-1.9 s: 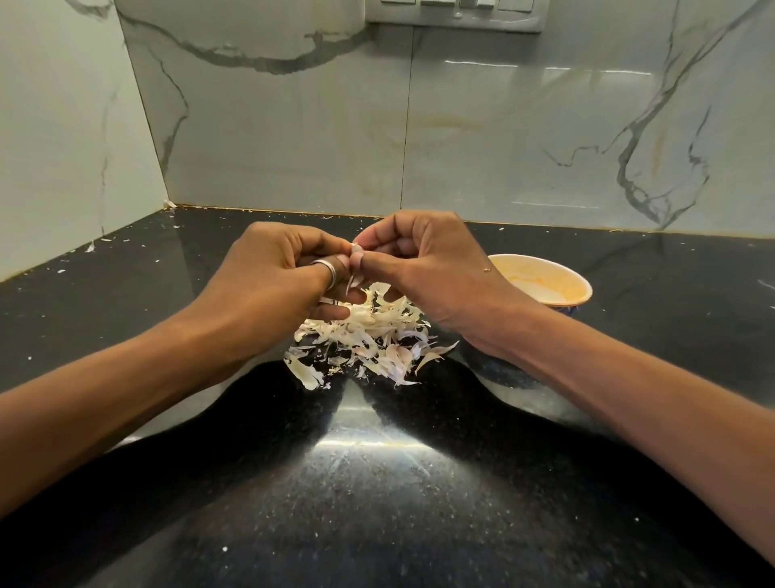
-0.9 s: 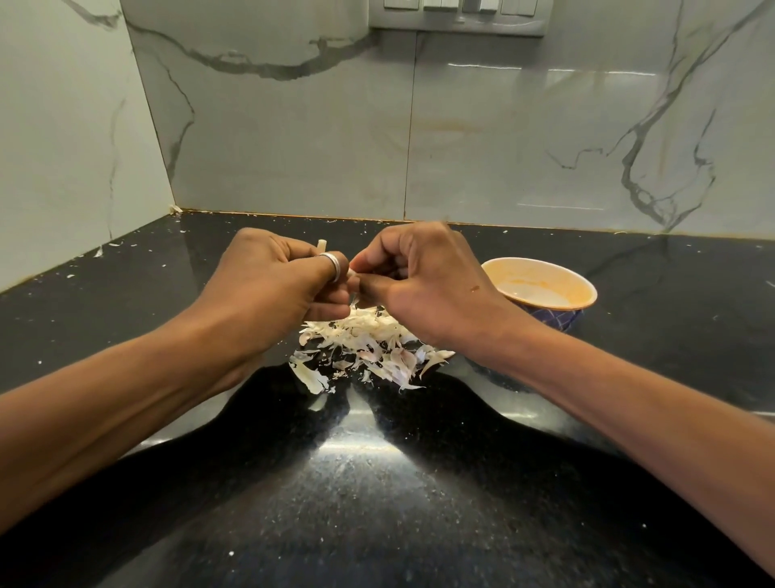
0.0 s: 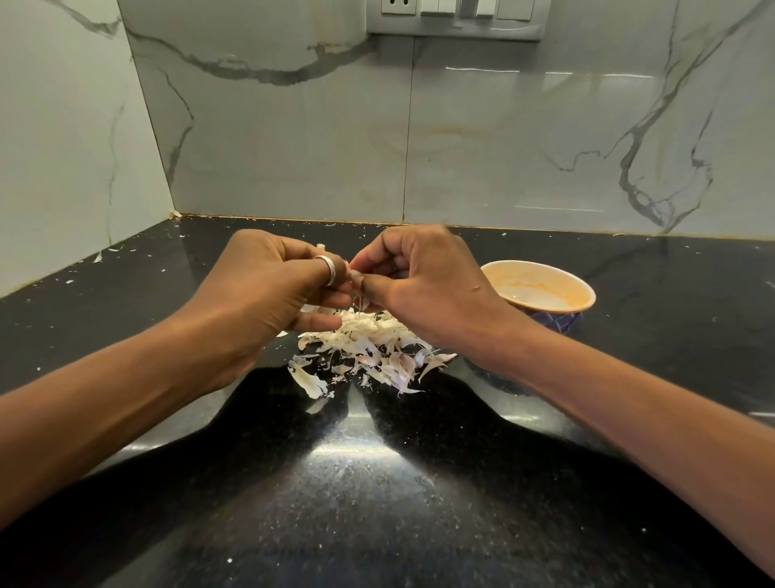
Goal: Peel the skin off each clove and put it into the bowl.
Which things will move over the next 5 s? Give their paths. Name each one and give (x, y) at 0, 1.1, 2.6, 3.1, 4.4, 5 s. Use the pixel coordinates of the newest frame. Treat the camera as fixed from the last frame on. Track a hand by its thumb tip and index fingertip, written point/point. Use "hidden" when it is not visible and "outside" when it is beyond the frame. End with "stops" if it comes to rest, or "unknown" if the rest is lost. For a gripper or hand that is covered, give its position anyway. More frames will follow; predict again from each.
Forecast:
garlic clove: (354, 276) (350, 271) (358, 279) (359, 286) (370, 269) (364, 263)
left hand: (340, 275)/(349, 281) (333, 238)/(329, 283) (360, 284)/(369, 277) (356, 282)/(363, 292) (365, 274)/(374, 275) (357, 267)/(365, 268)
right hand: (355, 282)/(353, 278) (350, 278)/(348, 266) (368, 272)/(357, 283) (364, 281)/(376, 298) (379, 265)/(377, 285) (381, 257)/(377, 267)

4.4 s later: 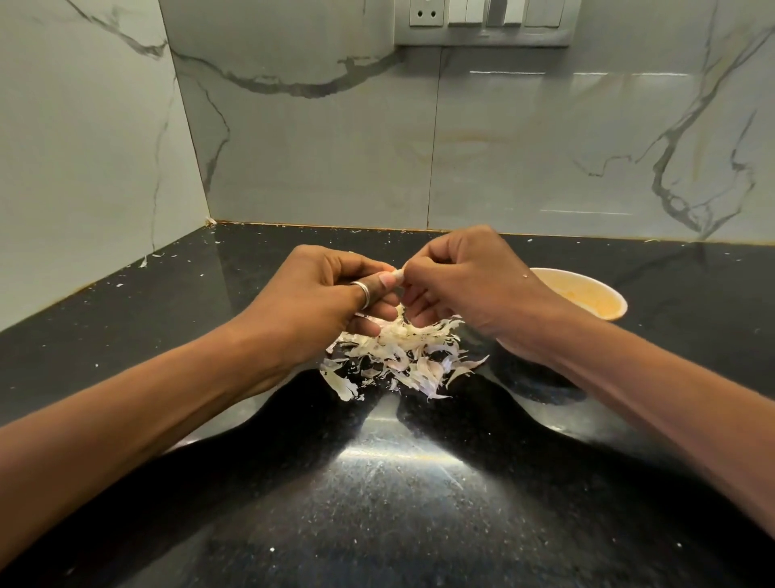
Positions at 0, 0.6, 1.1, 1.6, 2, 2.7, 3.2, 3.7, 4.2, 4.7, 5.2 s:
garlic clove: (398, 276) (393, 271) (396, 274) (406, 271) (399, 264) (389, 254) (389, 270) (381, 280) (397, 265) (397, 273) (391, 272)
left hand: (394, 281)/(403, 282) (387, 275)/(394, 276) (395, 275)/(395, 285) (395, 271)/(402, 282) (391, 259)/(393, 283) (385, 246)/(382, 267) (388, 273)/(391, 276) (372, 278)/(382, 294) (376, 279)/(378, 286) (386, 282)/(395, 282) (382, 292)/(394, 292)
right hand: (407, 272)/(404, 292) (409, 265)/(405, 275) (412, 274)/(404, 286) (393, 270)/(408, 297) (396, 287)/(405, 305) (405, 292)/(400, 280) (395, 270)/(393, 272) (387, 279)/(385, 278) (401, 269)/(398, 263) (398, 275)/(390, 268) (389, 281)/(387, 268)

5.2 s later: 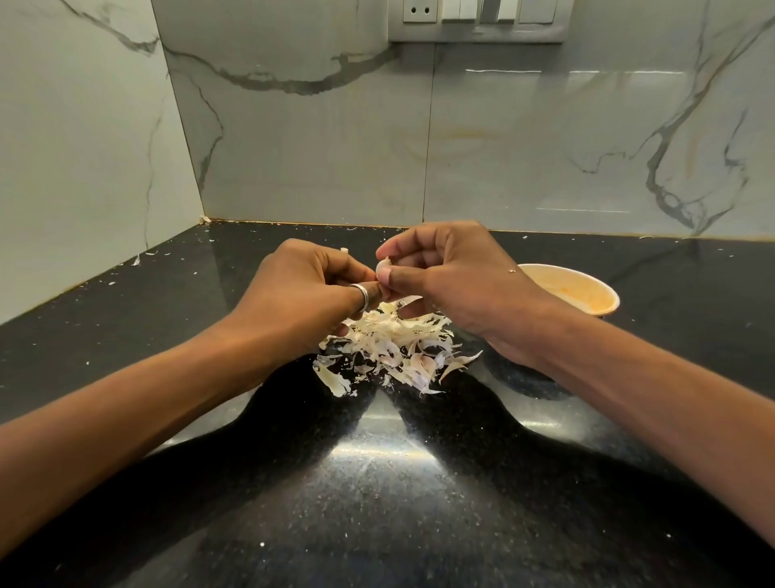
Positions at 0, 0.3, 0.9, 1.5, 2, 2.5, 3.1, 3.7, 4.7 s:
garlic clove: (384, 268) (384, 272) (382, 276) (379, 282) (382, 285) (381, 289) (374, 286) (385, 265) (382, 278)
left hand: (375, 288)/(387, 287) (373, 269)/(385, 259) (374, 278)/(383, 281) (372, 282)/(385, 288) (366, 285)/(381, 288) (370, 287)/(378, 294) (366, 277)/(376, 298) (352, 259)/(364, 282) (370, 273)/(380, 280)
right hand: (382, 277)/(380, 264) (377, 284)/(386, 275) (375, 296)/(388, 277) (375, 293)/(379, 279) (377, 294)/(381, 287) (378, 298)/(377, 290) (373, 294)/(374, 289) (390, 274)/(383, 264) (382, 281)/(374, 274)

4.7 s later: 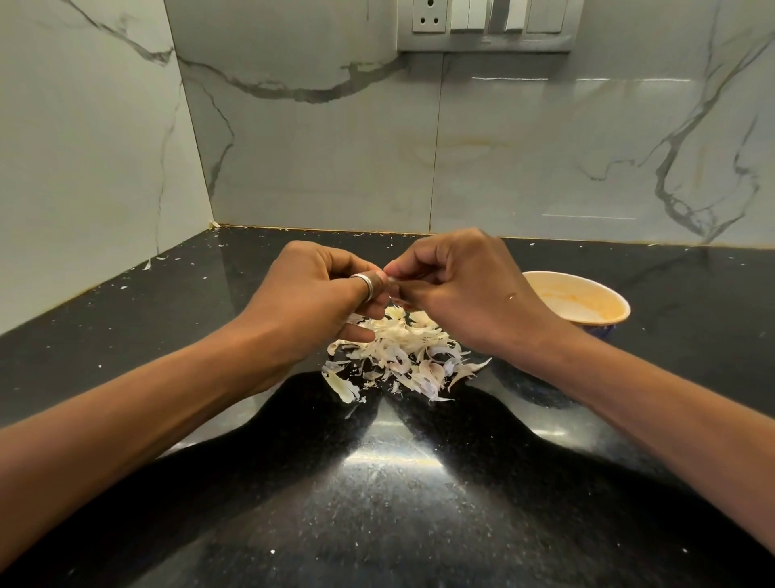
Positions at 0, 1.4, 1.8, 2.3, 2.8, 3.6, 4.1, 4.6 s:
garlic clove: (391, 285) (391, 294) (387, 290) (398, 267) (397, 272) (393, 265) (397, 266) (392, 280)
left hand: (379, 280)/(389, 287) (378, 290)/(386, 298) (370, 286)/(379, 300) (366, 274)/(366, 306) (386, 269)/(392, 270) (373, 276)/(372, 288) (381, 270)/(383, 271) (390, 274)/(393, 279)
right hand: (390, 288)/(383, 281) (395, 296)/(380, 288) (387, 296)/(378, 286) (402, 279)/(394, 268) (395, 282)/(389, 271) (395, 277)/(390, 262) (398, 279)/(394, 263) (383, 287)/(390, 276)

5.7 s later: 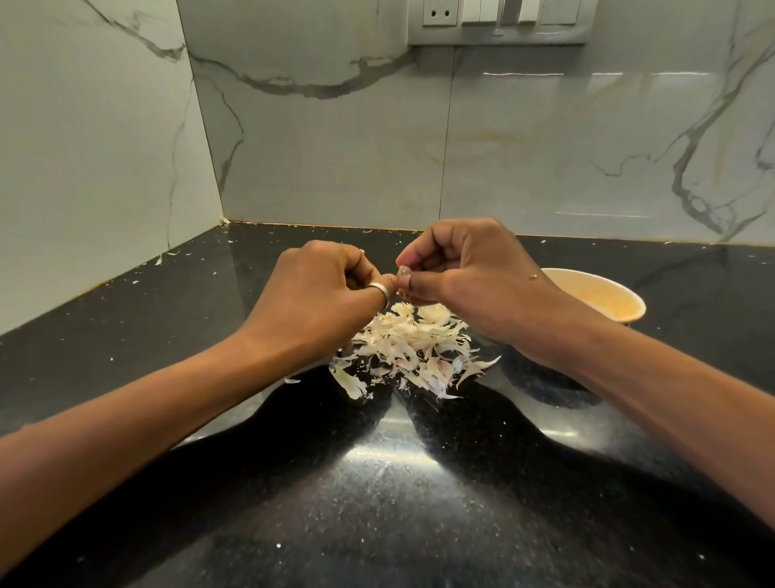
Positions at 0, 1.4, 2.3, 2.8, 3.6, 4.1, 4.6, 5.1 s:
left hand: (396, 275)/(383, 294) (384, 275)/(397, 287) (397, 272)/(399, 273) (395, 269)/(394, 281) (397, 278)/(400, 282) (396, 282)/(396, 288) (380, 278)/(380, 282) (380, 271)/(380, 269)
right hand: (398, 284)/(402, 271) (407, 292)/(387, 280) (397, 280)/(389, 267) (400, 283)/(402, 272) (403, 285)/(398, 280) (402, 283)/(397, 279) (405, 293)/(393, 284) (411, 285)/(399, 276)

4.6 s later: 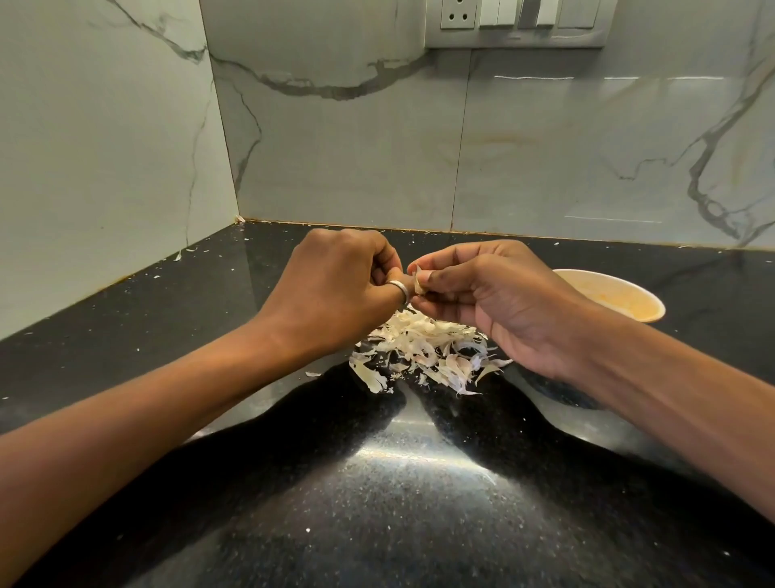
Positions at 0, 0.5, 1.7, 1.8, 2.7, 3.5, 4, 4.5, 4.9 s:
garlic clove: (419, 282) (422, 276) (419, 281) (418, 282) (412, 286) (419, 278) (421, 278) (440, 253) (425, 267)
left hand: (400, 275)/(400, 280) (400, 268)/(400, 266) (420, 277)/(427, 265) (422, 275)/(420, 270) (404, 274)/(404, 285) (398, 279)/(399, 295) (403, 282)/(402, 295) (404, 286)/(399, 302) (430, 278)/(423, 262)
right hand: (424, 290)/(412, 281) (430, 283)/(418, 274) (417, 297)/(416, 286) (414, 296)/(416, 287) (418, 295)/(412, 290) (424, 287)/(407, 275) (425, 283)/(412, 275) (441, 259)/(431, 246) (426, 272)/(418, 261)

